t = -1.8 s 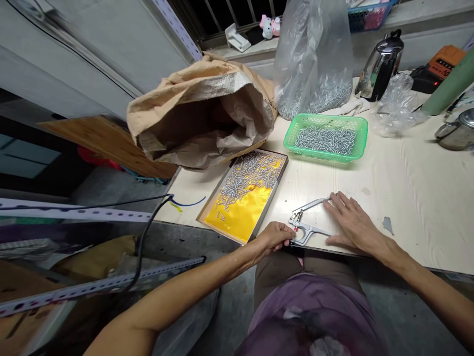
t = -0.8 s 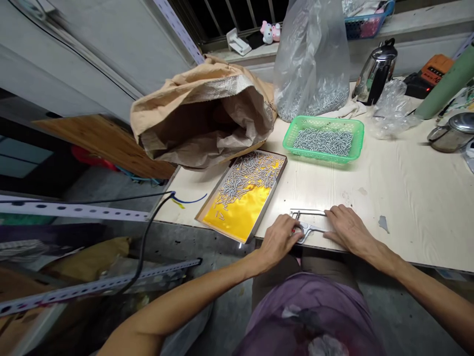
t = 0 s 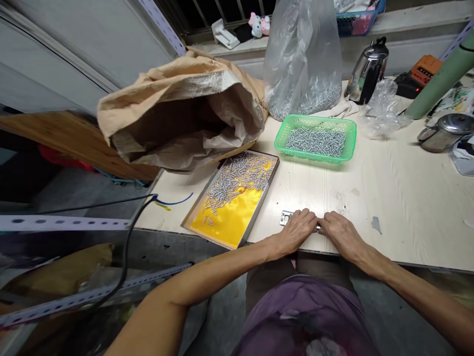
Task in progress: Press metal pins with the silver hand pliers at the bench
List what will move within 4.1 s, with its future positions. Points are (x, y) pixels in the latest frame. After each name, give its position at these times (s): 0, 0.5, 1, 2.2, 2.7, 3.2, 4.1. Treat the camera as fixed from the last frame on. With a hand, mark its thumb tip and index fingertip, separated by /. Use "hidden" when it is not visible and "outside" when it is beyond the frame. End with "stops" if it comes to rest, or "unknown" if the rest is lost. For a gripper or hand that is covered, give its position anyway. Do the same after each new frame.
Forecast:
silver hand pliers: (298, 221) (296, 219) (288, 231) (267, 237) (267, 237) (267, 237) (292, 226)
left hand: (316, 227)/(313, 226) (318, 226)/(316, 221) (327, 253)/(328, 234) (234, 192)/(236, 194) (238, 209)/(231, 209) (231, 211)/(227, 209) (289, 233)/(284, 236)
right hand: (320, 224)/(321, 229) (319, 224)/(318, 219) (310, 200)/(309, 201) (304, 188)/(299, 179) (222, 203)/(231, 210) (232, 202)/(233, 206) (315, 233)/(313, 236)

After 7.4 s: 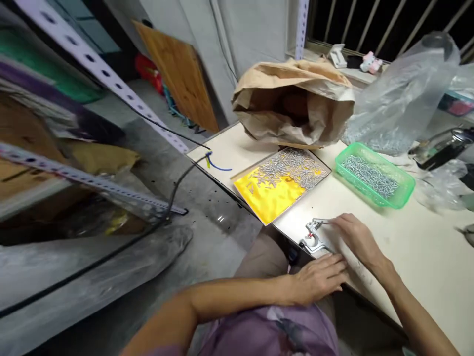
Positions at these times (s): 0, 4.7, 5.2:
clear empty plastic bag: (89, 287) (42, 289) outside
left hand: (340, 286)/(342, 276) (135, 280)/(143, 278) (47, 270)/(36, 271)

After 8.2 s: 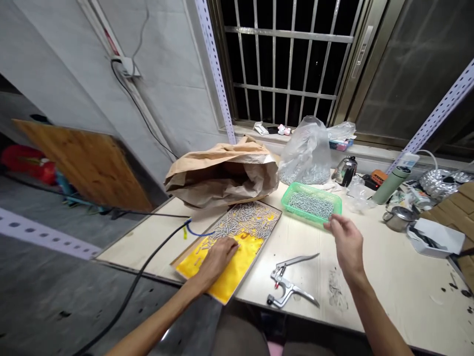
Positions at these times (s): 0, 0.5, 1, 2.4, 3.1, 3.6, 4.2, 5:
silver hand pliers: (287, 281) (287, 281) (287, 281) (291, 278) (290, 279) (289, 280) (301, 279) (296, 272)
left hand: (239, 244)/(239, 249) (272, 248)/(269, 250) (256, 260)/(253, 263) (279, 289)/(272, 294) (277, 295)/(272, 297) (280, 294)/(271, 297) (298, 294)/(303, 265) (303, 289)/(305, 269)
right hand: (336, 212)/(333, 210) (273, 245)/(272, 245) (254, 256)/(253, 259) (309, 293)/(303, 291) (304, 296)/(302, 279) (300, 294)/(300, 261) (306, 295)/(304, 266) (308, 280)/(308, 267)

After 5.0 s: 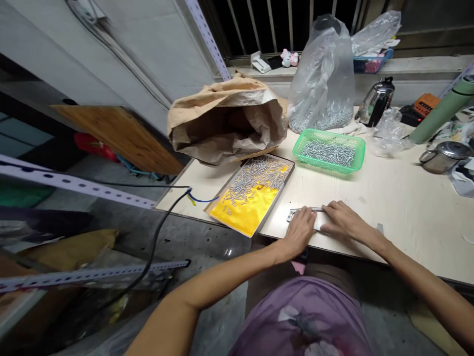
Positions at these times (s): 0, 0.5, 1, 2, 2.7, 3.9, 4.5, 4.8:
silver hand pliers: (308, 217) (296, 224) (289, 222) (296, 221) (297, 222) (313, 223) (311, 214) (299, 219)
left hand: (317, 230)/(319, 215) (334, 259)/(332, 239) (251, 195)/(254, 197) (288, 223)/(286, 227) (288, 229)/(282, 234) (312, 234)/(315, 216) (316, 218)/(313, 209) (329, 242)/(330, 226)
right hand: (322, 223)/(322, 213) (301, 213)/(298, 213) (283, 223)/(283, 227) (310, 232)/(310, 233) (309, 234)/(310, 222) (320, 234)/(318, 217) (322, 216)/(319, 209) (323, 202)/(321, 201)

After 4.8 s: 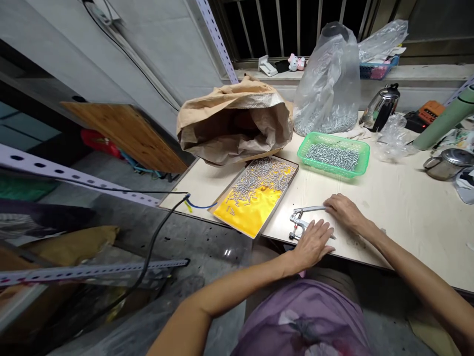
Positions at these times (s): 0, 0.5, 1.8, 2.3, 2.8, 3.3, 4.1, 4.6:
left hand: (332, 245)/(333, 229) (329, 256)/(330, 246) (294, 226)/(295, 229) (296, 232)/(293, 234) (296, 234)/(290, 236) (295, 235)/(291, 238) (297, 236)/(292, 238) (299, 229)/(296, 229)
right hand: (327, 206)/(325, 204) (292, 227)/(295, 230) (317, 231)/(313, 228) (319, 232)/(314, 229) (320, 232)/(315, 232) (320, 231)/(315, 232) (319, 238)/(319, 207) (320, 234)/(322, 222)

